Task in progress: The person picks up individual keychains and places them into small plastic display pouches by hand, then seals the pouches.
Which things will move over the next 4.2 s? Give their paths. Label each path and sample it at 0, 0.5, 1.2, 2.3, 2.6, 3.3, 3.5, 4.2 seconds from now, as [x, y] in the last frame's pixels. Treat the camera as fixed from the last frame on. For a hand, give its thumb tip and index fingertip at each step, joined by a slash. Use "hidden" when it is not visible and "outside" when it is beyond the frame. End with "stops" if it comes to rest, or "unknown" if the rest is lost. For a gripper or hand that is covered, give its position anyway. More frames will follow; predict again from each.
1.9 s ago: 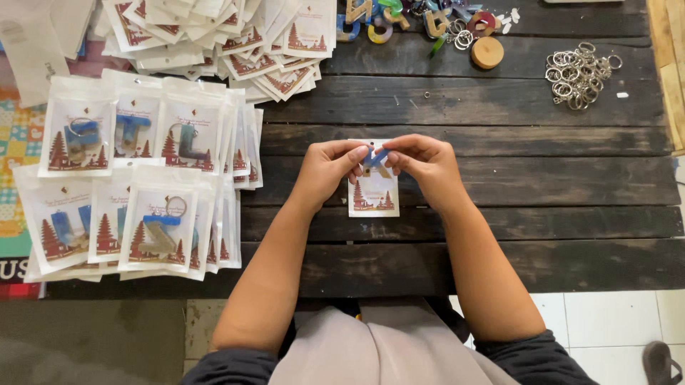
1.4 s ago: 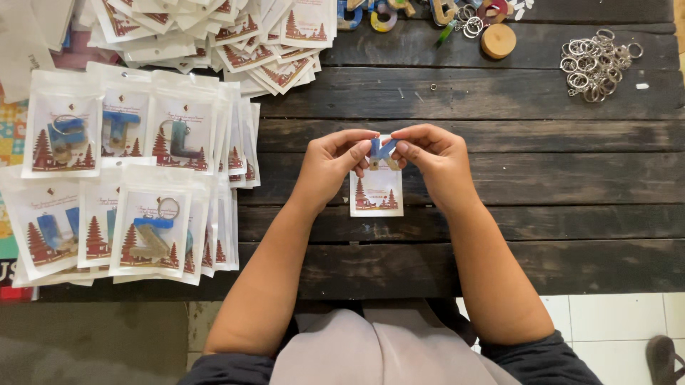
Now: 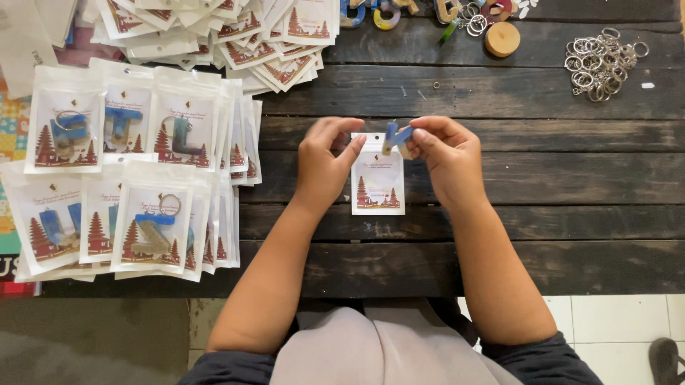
blue and wood letter K keychain: [397, 140] [407, 133] [427, 132] [440, 144] hidden hidden hidden [444, 144]
left hand: [365, 137]/[359, 122] [377, 163]/[366, 137] [380, 161]/[384, 137] [374, 116]/[421, 127] [362, 119]/[412, 129] [366, 122]/[408, 131] [368, 119]/[408, 128] [378, 123]/[412, 134]
right hand: [415, 132]/[412, 122] [426, 124]/[424, 115] [443, 120]/[439, 111] [399, 135]/[407, 127] [405, 133]/[408, 132] [403, 133]/[401, 141] [405, 139]/[401, 148] [413, 139]/[419, 136]

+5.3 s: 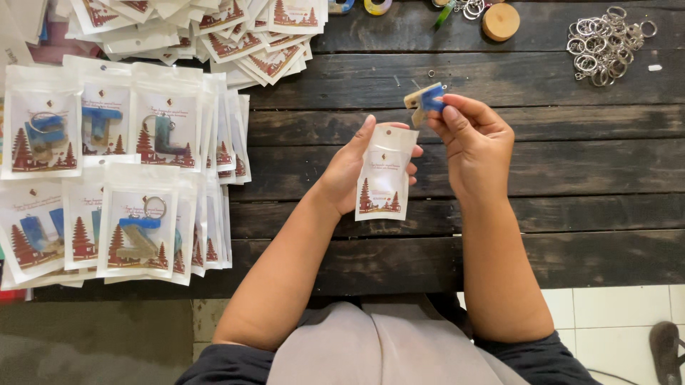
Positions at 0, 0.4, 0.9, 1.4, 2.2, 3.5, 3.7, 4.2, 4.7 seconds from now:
blue and wood letter K keychain: [426, 103] [402, 127] [387, 146] [384, 165] [385, 176] [386, 183] [385, 186] [385, 190] [383, 192]
right hand: [447, 108]/[447, 99] [415, 117]/[420, 109] [402, 137]/[407, 130] [385, 152]/[398, 141] [385, 156]/[396, 168] [386, 156]/[402, 165] [389, 155]/[407, 178] [384, 158]/[399, 180] [383, 172]/[396, 187]

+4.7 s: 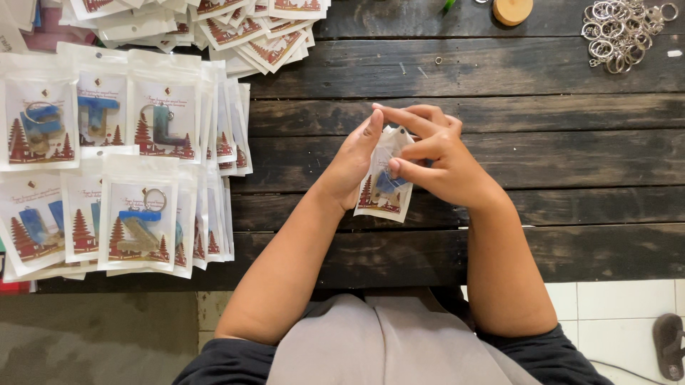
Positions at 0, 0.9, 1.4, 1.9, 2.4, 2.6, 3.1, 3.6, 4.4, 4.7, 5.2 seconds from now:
blue and wood letter K keychain: [387, 185] [388, 169] [394, 163] [403, 164] [397, 164] [393, 165] [400, 163] [392, 147] [389, 158] [388, 154] [220, 194]
white display pouch with temple print: [386, 174] [390, 153] [396, 147] [403, 147] [398, 147] [393, 149] [402, 146] [395, 132] [390, 140] [390, 135] [220, 173]
left hand: [379, 111]/[413, 112] [380, 105]/[393, 125] [404, 123]/[402, 121] [392, 119]/[402, 126] [407, 126]/[403, 125] [402, 121]/[399, 123] [391, 112]/[403, 113] [378, 106]/[383, 110] [364, 105]/[372, 104] [373, 134]/[367, 106] [160, 198]/[130, 153]
right hand: [388, 164]/[401, 179] [403, 127]/[413, 130] [415, 111]/[421, 115] [405, 117]/[415, 118] [417, 105]/[411, 116] [413, 110]/[409, 128] [424, 107]/[421, 123] [427, 108]/[426, 113] [426, 110]/[424, 113] [423, 113]/[423, 114] [247, 143]/[248, 113]

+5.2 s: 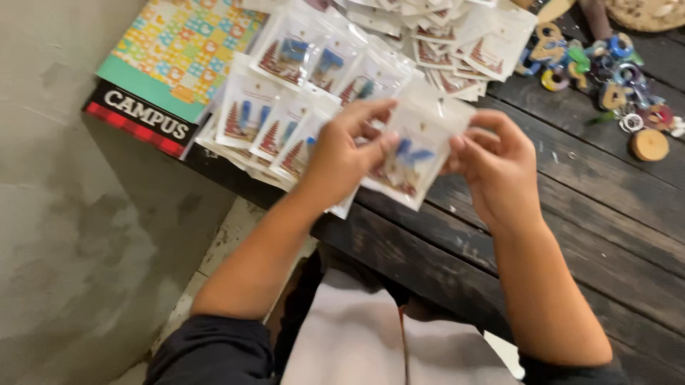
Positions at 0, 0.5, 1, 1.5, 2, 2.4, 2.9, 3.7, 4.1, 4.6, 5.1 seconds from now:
blue and wood letter K keychain: [409, 161] [323, 67] stops
white display pouch with temple print: [415, 148] [328, 53] stops
white display pouch with temple print: [499, 41] [499, 41] [499, 41] [499, 41] [499, 41] [508, 39] [517, 44] [520, 178] [501, 203] [493, 204] [495, 205]
left hand: [401, 142]/[400, 104] [295, 41]/[301, 4] [311, 54]/[311, 32] [479, 124]/[496, 94] [500, 80]/[516, 52] [494, 94]/[498, 63] [496, 84]/[503, 48] [489, 191]/[502, 165] [472, 218]/[484, 197] [470, 219]/[479, 200] [476, 207]/[482, 190]
right hand: [457, 138]/[469, 119] [357, 42]/[374, 12] [354, 56]/[360, 39] [434, 59]/[433, 48] [514, 73]/[522, 56] [503, 68]/[529, 50] [519, 67]/[525, 66] [525, 201]/[533, 197] [502, 228]/[523, 216] [498, 228]/[513, 222] [514, 226]/[524, 220]

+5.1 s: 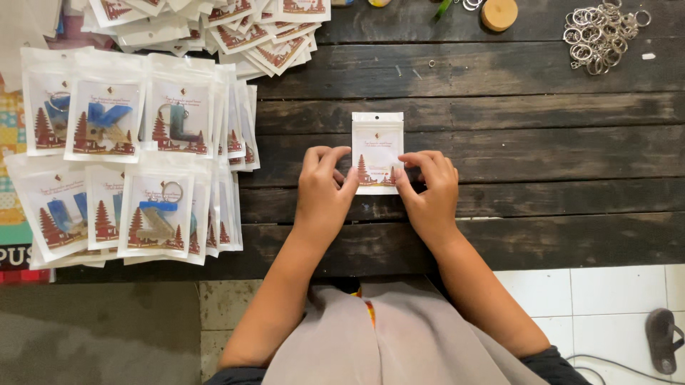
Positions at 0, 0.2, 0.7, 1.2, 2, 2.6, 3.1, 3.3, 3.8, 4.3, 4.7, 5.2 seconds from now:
green letter J keychain: [442, 10] [442, 10] [442, 10] [443, 8] [429, 27] [377, 114] [376, 112] [376, 113] [370, 131] [381, 148] [379, 149] [384, 131]
left hand: [352, 170]/[349, 151] [353, 159]/[351, 141] [413, 44]/[420, 26] [426, 10]/outside [433, 22]/outside [362, 104]/[365, 92] [364, 103]/[361, 82] [360, 101]/[361, 81] [369, 104]/[370, 80] [382, 125]/[386, 97] [391, 136]/[388, 104] [388, 143]/[386, 123]
right hand: [394, 169]/[401, 159] [402, 166]/[402, 160] [465, 55]/[456, 44] [433, 3]/outside [436, 38]/[448, 12] [380, 127]/[381, 114] [374, 135]/[377, 120] [381, 130]/[381, 116] [374, 141]/[382, 108] [386, 119]/[385, 94] [390, 112]/[393, 103] [416, 92]/[419, 88]

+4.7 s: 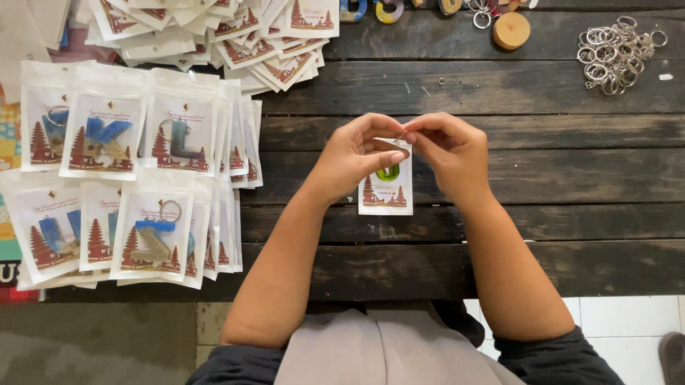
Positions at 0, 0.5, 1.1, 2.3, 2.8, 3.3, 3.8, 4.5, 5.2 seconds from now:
green letter J keychain: [390, 169] [395, 151] [403, 136] [402, 141] [402, 144] [404, 141] [404, 141] [418, 127] [443, 120]
left hand: [405, 159]/[402, 125] [400, 164]/[399, 144] [398, 150]/[384, 102] [394, 138]/[393, 128] [391, 138]/[396, 130] [393, 138]/[396, 127] [394, 155]/[394, 127] [383, 159]/[375, 128] [396, 140]/[380, 102]
right hand: [403, 133]/[407, 125] [432, 114]/[435, 111] [409, 131]/[409, 123] [409, 133]/[412, 120] [412, 131]/[413, 122] [415, 127]/[414, 118] [410, 132]/[414, 119] [429, 118]/[435, 109] [455, 108]/[455, 98]

